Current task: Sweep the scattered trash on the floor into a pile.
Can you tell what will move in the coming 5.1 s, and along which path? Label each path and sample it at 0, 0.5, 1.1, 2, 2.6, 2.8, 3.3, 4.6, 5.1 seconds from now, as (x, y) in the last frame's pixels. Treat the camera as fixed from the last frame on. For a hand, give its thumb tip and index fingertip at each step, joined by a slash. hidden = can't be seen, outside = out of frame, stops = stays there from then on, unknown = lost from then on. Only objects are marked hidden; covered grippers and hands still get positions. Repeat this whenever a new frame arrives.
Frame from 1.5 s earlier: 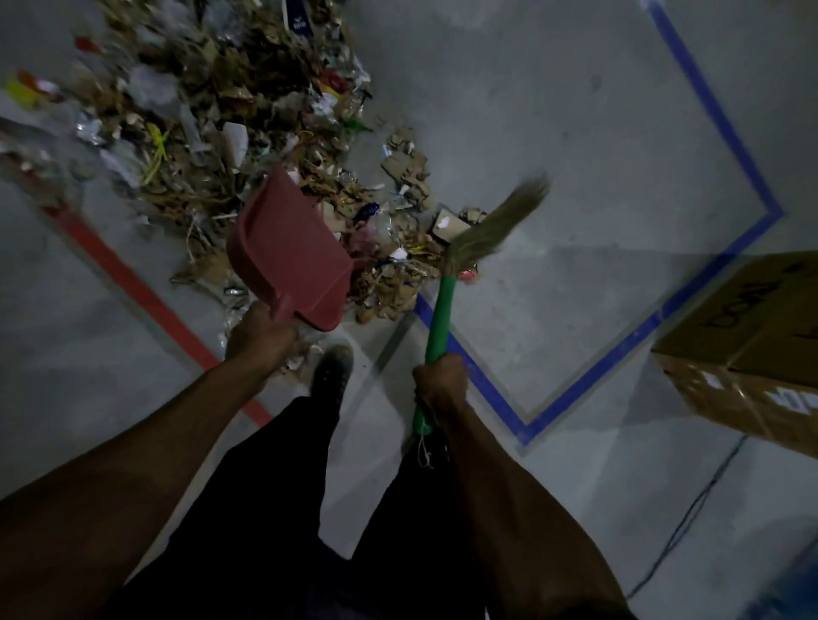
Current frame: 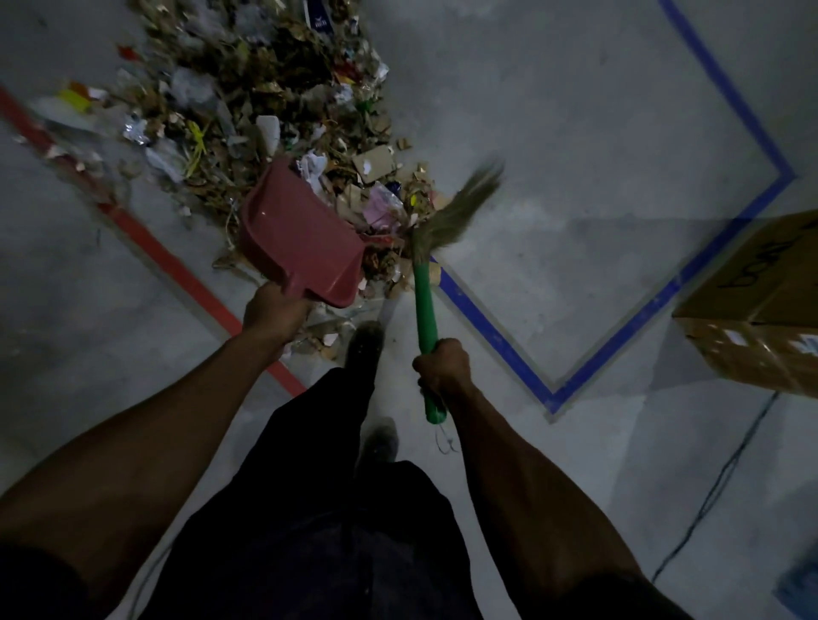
red plastic dustpan: (300, 238) (276, 296) (190, 238) (105, 124) (101, 130) (86, 138) (26, 212) outside outside
grass broom with green handle: (422, 275) (467, 371) (371, 311) (255, 150) (284, 284) (233, 261) (204, 370) (110, 366) (87, 291)
pile of cardboard and plastic scraps: (268, 128) (246, 215) (187, 135) (127, 21) outside (52, 21) outside outside outside
left hand: (308, 302)/(300, 306) (285, 369)/(275, 358) (196, 310)/(193, 309) (99, 196)/(94, 202) (84, 191)/(71, 203) (64, 206)/(63, 214) outside/(25, 278) outside outside
right hand: (419, 363)/(429, 358) (443, 471)/(450, 464) (341, 388)/(360, 387) (244, 245)/(260, 235) (216, 395)/(241, 388) (184, 356)/(212, 354) (128, 476)/(146, 464) outside outside

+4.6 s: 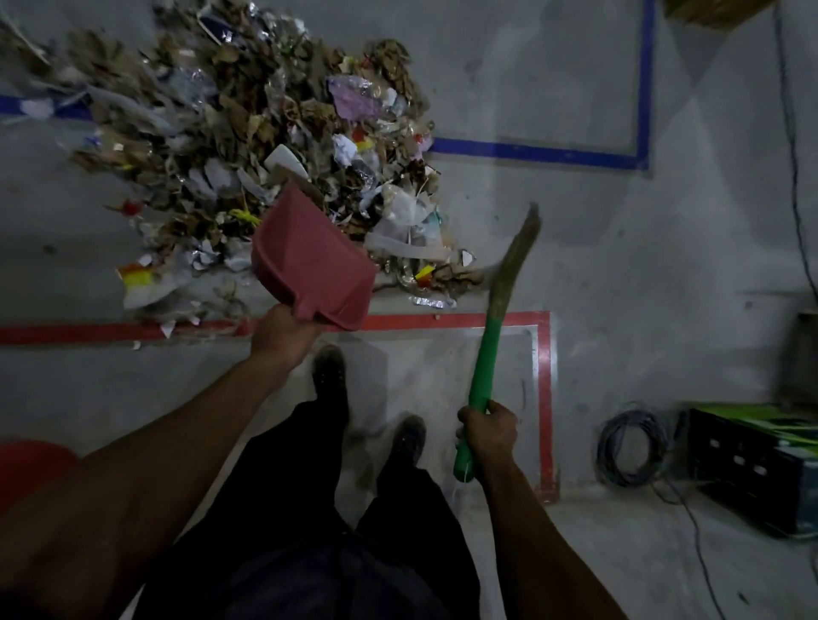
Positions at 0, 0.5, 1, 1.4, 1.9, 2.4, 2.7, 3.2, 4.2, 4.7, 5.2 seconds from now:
red plastic dustpan: (313, 260) (308, 266) (320, 295) (310, 324) (302, 316) (207, 314) (155, 363) (176, 475) (226, 523) (276, 562) (213, 559)
grass broom with green handle: (492, 327) (431, 301) (447, 382) (413, 374) (468, 365) (358, 256) (247, 243) (214, 368) (244, 357) (334, 390) (220, 353)
pile of cardboard and plastic scraps: (275, 141) (281, 152) (287, 204) (294, 246) (232, 252) (137, 223) (137, 223) (250, 183) (243, 250) (288, 288) (238, 249)
left hand: (326, 322)/(316, 332) (319, 328)/(309, 339) (325, 352)/(317, 359) (314, 386)/(309, 393) (314, 387)/(305, 378) (227, 366)/(228, 381) (204, 411)/(208, 423) (250, 491)/(250, 501) (303, 526)/(306, 531) (337, 559)/(347, 563) (279, 540)/(287, 549)
right hand: (462, 416)/(467, 413) (410, 406)/(416, 398) (405, 462)/(409, 461) (383, 464)/(389, 464) (441, 491)/(445, 478) (404, 409)/(402, 392) (363, 389)/(360, 365) (362, 388)/(347, 372) (353, 383)/(351, 380) (418, 386)/(426, 384) (346, 355)/(339, 349)

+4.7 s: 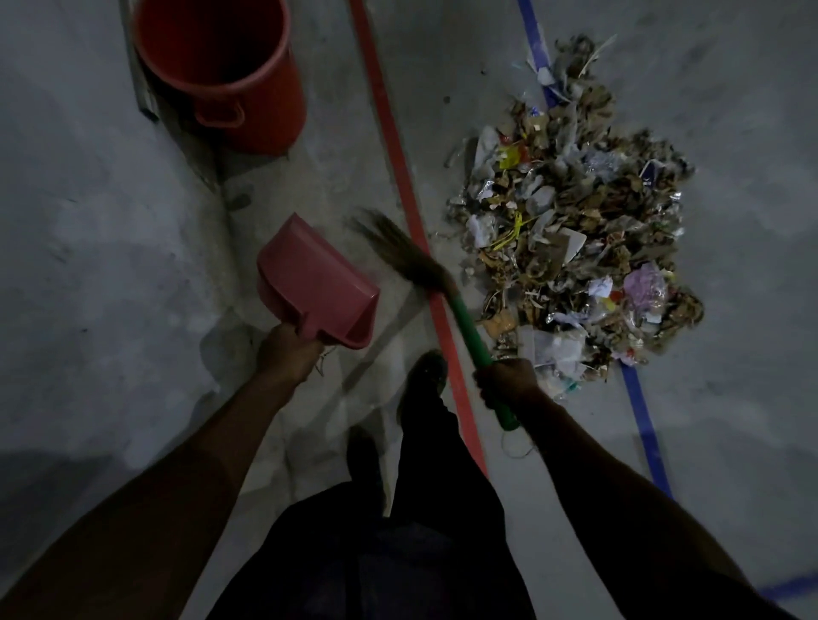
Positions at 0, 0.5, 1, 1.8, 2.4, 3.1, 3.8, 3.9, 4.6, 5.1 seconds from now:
red plastic dustpan: (317, 284) (332, 230) (341, 37) outside outside outside outside outside outside outside
grass broom with green handle: (456, 304) (495, 204) (509, 32) outside outside outside outside outside outside outside
pile of cardboard and plastic scraps: (575, 236) (607, 192) (596, 56) outside outside outside outside outside outside outside
left hand: (321, 336)/(316, 346) (350, 278)/(337, 288) (342, 91)/(335, 110) outside outside outside outside outside outside outside
right hand: (476, 379)/(481, 386) (513, 300)/(513, 294) (507, 128)/(507, 135) outside outside outside outside outside outside outside

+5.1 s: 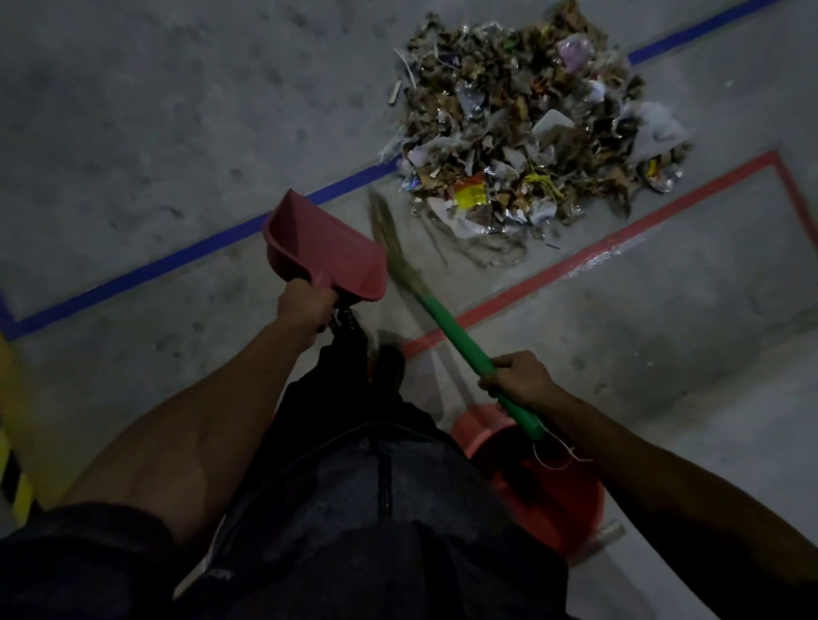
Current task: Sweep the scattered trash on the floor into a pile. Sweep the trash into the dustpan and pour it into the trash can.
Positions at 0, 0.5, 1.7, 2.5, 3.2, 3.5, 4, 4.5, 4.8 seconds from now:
red plastic dustpan: (325, 251) (336, 255) (251, 221) (424, 153) (474, 164) (473, 156) (456, 153) (454, 75) (384, 51)
grass broom with green handle: (431, 304) (483, 257) (396, 255) (482, 137) (510, 155) (502, 146) (500, 143) (528, 101) (567, 99)
left hand: (329, 290)/(328, 300) (338, 295)/(336, 307) (262, 270)/(255, 277) (475, 186)/(466, 209) (481, 235)/(476, 236) (459, 225)/(457, 222) (430, 231)/(435, 224) (453, 135)/(429, 155) (372, 126)/(366, 119)
right hand: (482, 385)/(483, 378) (513, 349)/(517, 334) (377, 359)/(375, 364) (403, 269)/(436, 250) (434, 242)/(458, 241) (573, 220)/(538, 227) (543, 143)/(486, 138) (547, 70)/(526, 82) (545, 72)/(546, 91)

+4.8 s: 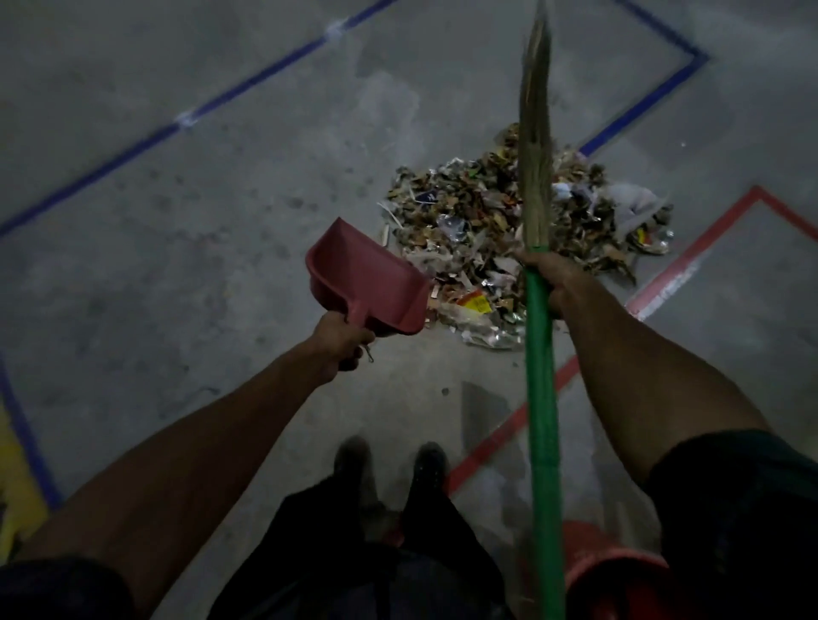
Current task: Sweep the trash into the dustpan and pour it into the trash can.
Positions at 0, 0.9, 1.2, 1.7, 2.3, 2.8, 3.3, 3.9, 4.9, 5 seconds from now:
red plastic dustpan: (368, 280) (316, 191) (321, 235) (330, 280) (338, 287) (381, 269) (389, 268) (398, 270) (407, 268) (407, 268)
grass broom with green handle: (537, 271) (420, 291) (405, 302) (386, 326) (401, 319) (439, 292) (484, 291) (461, 306) stops
pile of cardboard and plastic scraps: (518, 236) (518, 236) (518, 236) (518, 236) (492, 254) (505, 243) (512, 243) (510, 237) stops
left hand: (371, 341)/(365, 333) (294, 232)/(294, 229) (307, 260)/(303, 265) (312, 299)/(308, 303) (314, 303)/(308, 306) (360, 279)/(352, 281) (373, 267)/(364, 266) (388, 274)/(382, 271) (396, 269)/(390, 264) (396, 270)/(388, 266)
right hand: (510, 255)/(516, 266) (402, 299)/(411, 302) (392, 302)/(403, 307) (380, 326)/(387, 328) (396, 317)/(401, 316) (435, 290)/(438, 291) (474, 291)/(488, 293) (454, 311)/(467, 299) (458, 306)/(468, 295) (460, 307)/(473, 294)

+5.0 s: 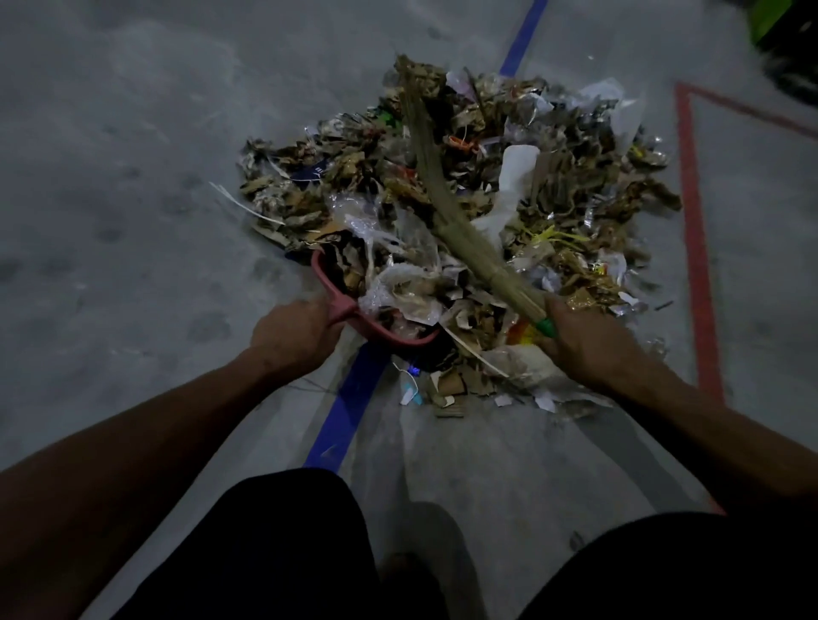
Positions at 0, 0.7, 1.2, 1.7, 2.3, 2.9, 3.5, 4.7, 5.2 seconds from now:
red plastic dustpan: (364, 304) (368, 301) (378, 295) (415, 226) hidden hidden hidden hidden hidden
grass broom with green handle: (539, 320) (512, 315) (500, 340) (609, 304) hidden hidden hidden hidden hidden
pile of cardboard and plastic scraps: (463, 211) (471, 210) (474, 213) (502, 175) stops
clump of scraps and clear plastic wrap: (399, 256) (403, 255) (400, 255) (453, 154) hidden hidden hidden hidden hidden
left hand: (341, 319)/(317, 319) (341, 311)/(307, 312) (344, 320)/(331, 320) (351, 279)/(330, 278) unknown
right hand: (535, 335)/(545, 294) (511, 338)/(514, 305) (500, 358)/(499, 310) (600, 333)/(603, 257) unknown

